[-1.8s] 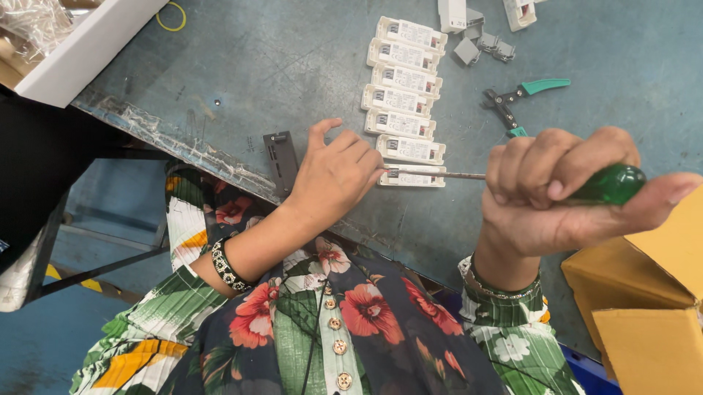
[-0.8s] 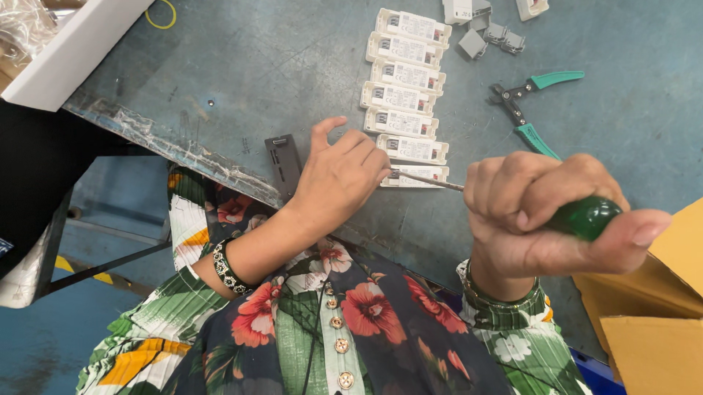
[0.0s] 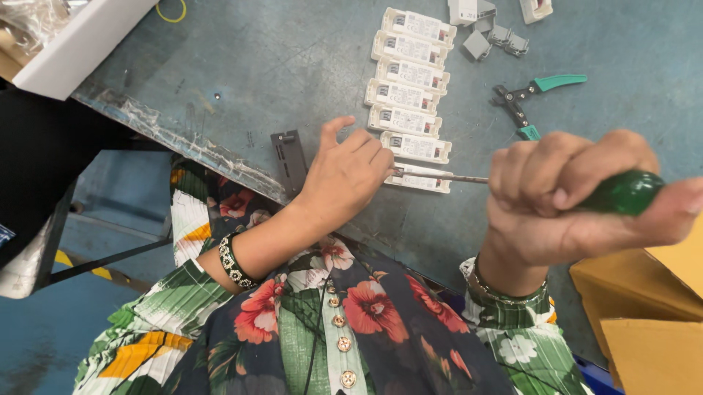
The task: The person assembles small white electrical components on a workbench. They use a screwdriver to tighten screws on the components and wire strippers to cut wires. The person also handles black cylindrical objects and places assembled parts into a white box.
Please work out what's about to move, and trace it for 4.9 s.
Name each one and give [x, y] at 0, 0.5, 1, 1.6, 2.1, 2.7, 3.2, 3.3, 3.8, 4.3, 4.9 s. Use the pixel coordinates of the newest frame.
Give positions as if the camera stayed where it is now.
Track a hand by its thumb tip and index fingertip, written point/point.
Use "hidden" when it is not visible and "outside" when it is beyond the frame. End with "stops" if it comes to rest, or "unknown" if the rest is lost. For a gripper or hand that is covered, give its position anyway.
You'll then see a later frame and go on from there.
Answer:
green-handled screwdriver: [538, 184] [535, 187] [527, 192] [529, 196] [538, 194] [538, 208] [596, 200] [585, 196] [539, 180] stops
white LED driver module: [418, 178] [417, 177] [419, 178] [421, 176] [433, 182] [425, 183] [430, 186] [429, 184] [426, 185] [431, 188] [429, 182]
grey plastic terminal cover: [477, 45] [477, 45] [477, 45] [477, 45] [477, 45] [477, 45] [477, 45] [477, 45] [477, 45] [498, 46] [510, 128]
left hand: [391, 172]/[383, 168] [388, 169]/[385, 166] [388, 177]/[381, 171] [381, 175]/[378, 174] [392, 169]/[393, 167] [398, 170]/[391, 166] [395, 182]/[409, 160] [393, 181]/[404, 162] [391, 180]/[395, 166] [399, 178]/[402, 165] [395, 178]/[406, 158]
right hand: outside/[570, 202] outside/[563, 202] [695, 212]/[554, 210] outside/[552, 215] outside/[559, 211] [680, 240]/[532, 219] [588, 184]/[585, 197] [512, 155]/[513, 164] [493, 137]/[502, 127] [489, 56]/[497, 38] [503, 141]/[518, 115]

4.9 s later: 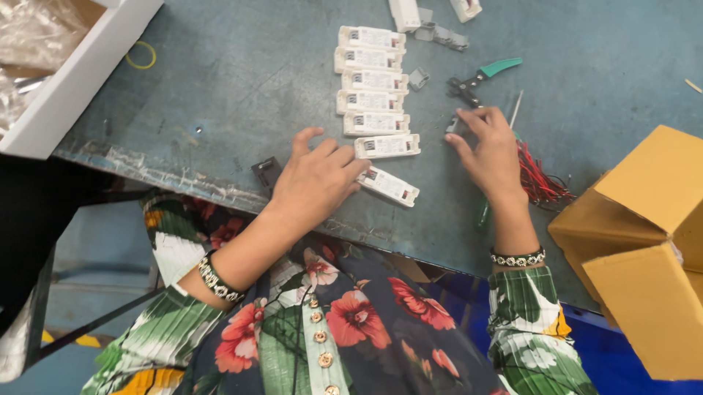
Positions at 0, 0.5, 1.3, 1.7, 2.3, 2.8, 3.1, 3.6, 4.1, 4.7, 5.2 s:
white LED driver module: [388, 185] [387, 185] [382, 185] [384, 186] [382, 179] [371, 180] [376, 183] stops
black track adapter with wire: [269, 174] [269, 174] [269, 174] [269, 174] [266, 194] [256, 185] [250, 179] [259, 159] stops
grey plastic terminal cover: [454, 125] [370, 183] [365, 181] [365, 182] [363, 182] [362, 181] [361, 181] [358, 182] [352, 184] stops
left hand: [356, 186]/[363, 166] [361, 191]/[357, 170] [358, 185]/[358, 165] [359, 175]/[360, 171] [358, 185]/[358, 178] [341, 197]/[339, 175] [343, 178]/[340, 179] [344, 181]/[338, 181] [343, 177]/[344, 176] [347, 186]/[345, 181] [345, 177]/[350, 167]
right hand: [452, 138]/[460, 113] [376, 195]/[375, 167] [374, 190]/[374, 167] [374, 192]/[374, 166] [373, 193]/[369, 168] [367, 190]/[369, 165] [368, 191]/[369, 165] [367, 191]/[365, 167] stops

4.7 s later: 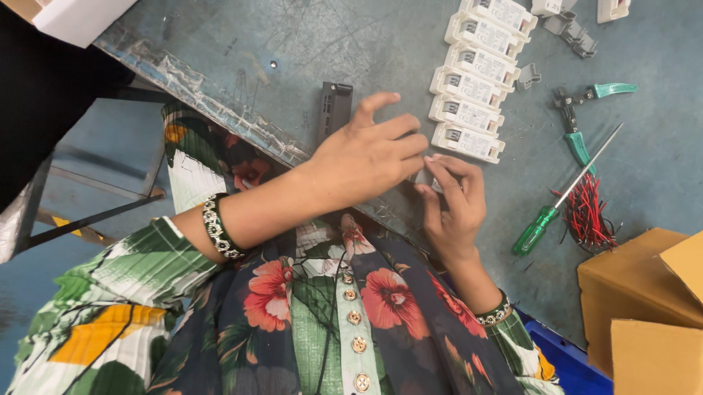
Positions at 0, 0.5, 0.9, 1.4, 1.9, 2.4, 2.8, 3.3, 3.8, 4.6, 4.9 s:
white LED driver module: [433, 179] [433, 177] [434, 176] [435, 174] [438, 171] [436, 176] [427, 174] [431, 175] [428, 173] [425, 163] [430, 155]
black track adapter with wire: [335, 111] [335, 111] [335, 111] [335, 111] [335, 111] [335, 111] [335, 111] [335, 111] [335, 111] [335, 111] [368, 111]
left hand: [407, 170]/[405, 164] [408, 159]/[418, 150] [413, 155]/[449, 121] [413, 160]/[446, 120] [417, 171]/[447, 120] [419, 183]/[442, 148] [406, 182]/[409, 162] [407, 186]/[409, 167] [408, 184]/[406, 162] [404, 176]/[395, 153] [382, 106]/[383, 65]
right hand: [418, 182]/[430, 160] [420, 179]/[430, 159] [418, 177]/[430, 155] [419, 179]/[429, 156] [417, 180]/[428, 150] [417, 183]/[437, 160] [410, 186]/[429, 161] [412, 181]/[426, 165] [416, 186]/[429, 157] [433, 165]/[439, 144] [450, 178]/[477, 152]

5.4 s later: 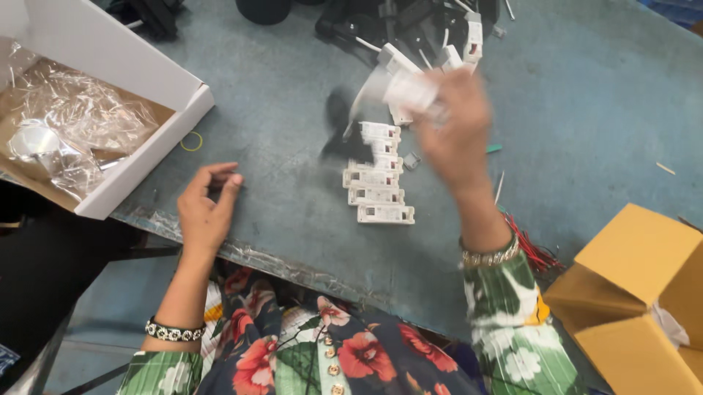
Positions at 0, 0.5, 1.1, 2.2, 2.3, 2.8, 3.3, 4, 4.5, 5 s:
white LED driver module: [411, 91] [414, 54] stops
black track adapter with wire: [345, 129] [350, 9] stops
cluster of grey plastic covers: [424, 133] [426, 124] [432, 160] hidden hidden hidden hidden hidden hidden hidden
bunch of black wired adapters: hidden hidden hidden [241, 60] [250, 78] [265, 101] stops
black adapter with round mount: hidden hidden hidden outside outside outside [260, 48] stops
black adapter with round mount: hidden hidden hidden outside outside outside outside outside [345, 67] [345, 67]
left hand: [237, 178]/[231, 168] [245, 185]/[241, 176] [254, 188]/[251, 179] [247, 197]/[240, 190] [249, 197]/[242, 191] [252, 195]/[246, 191] [255, 194]/[249, 188] [257, 191]/[250, 186] [259, 193]/[252, 188] [255, 206]/[248, 203]
right hand: [407, 111]/[423, 83] [438, 114]/[445, 99] [416, 159]/[419, 142] [238, 48]/[267, 35] [237, 36]/[254, 11] outside outside outside outside outside

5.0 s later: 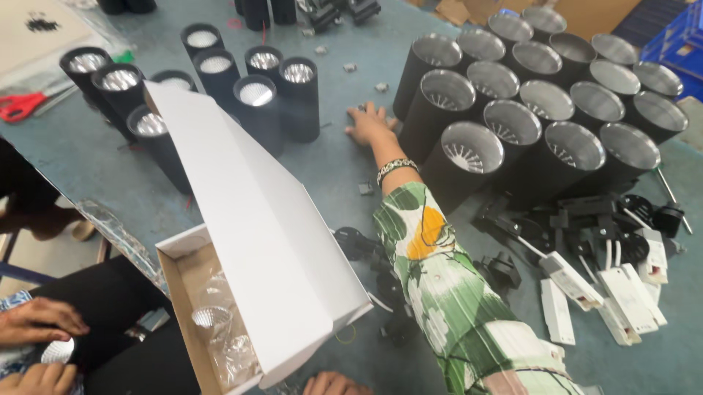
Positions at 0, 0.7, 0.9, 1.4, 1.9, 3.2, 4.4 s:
handful of grey plastic covers: [364, 111] [356, 173] [355, 180] [370, 162] [385, 144] [558, 380] hidden
left hand: [363, 382]/[357, 378] [372, 380]/[367, 378] [372, 379]/[366, 378] [371, 379]/[364, 378] [370, 379]/[365, 380] [361, 370]/[355, 371] [440, 314]/[450, 307]
right hand: [369, 117]/[363, 103] [364, 180]/[353, 169] [363, 189]/[361, 175] [335, 192]/[340, 172] [383, 103]/[382, 113] [548, 350]/[559, 348] [524, 379]/[536, 337]

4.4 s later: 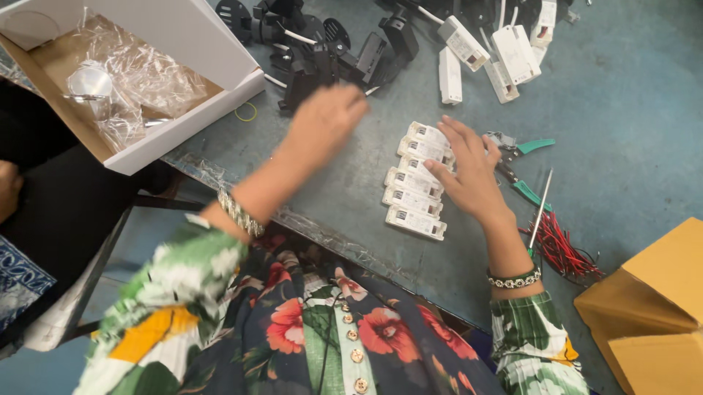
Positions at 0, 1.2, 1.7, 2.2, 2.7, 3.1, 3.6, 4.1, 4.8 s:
green-handled wire stripper: [515, 163] [518, 182] [591, 143] [539, 169] [422, 216] [412, 224] [421, 224] [435, 202] [437, 210]
black adapter with round mount: [393, 46] [422, 42] [348, 151] [346, 179] [301, 192] [307, 196] [309, 196] stops
left hand: [352, 118]/[361, 110] outside [370, 128]/[367, 124] [370, 174]/[368, 166] [378, 208]/[381, 198] [378, 216]/[387, 206] [382, 220]/[388, 209] [383, 221]/[383, 213] [382, 225]/[384, 216]
right hand: [429, 166]/[441, 127] [513, 208]/[529, 164] [590, 158]/[584, 127] [501, 166]/[510, 160] [414, 216]/[424, 191] [405, 226]/[413, 201] [411, 218]/[418, 212] [400, 214]/[412, 189] [407, 215]/[429, 187]

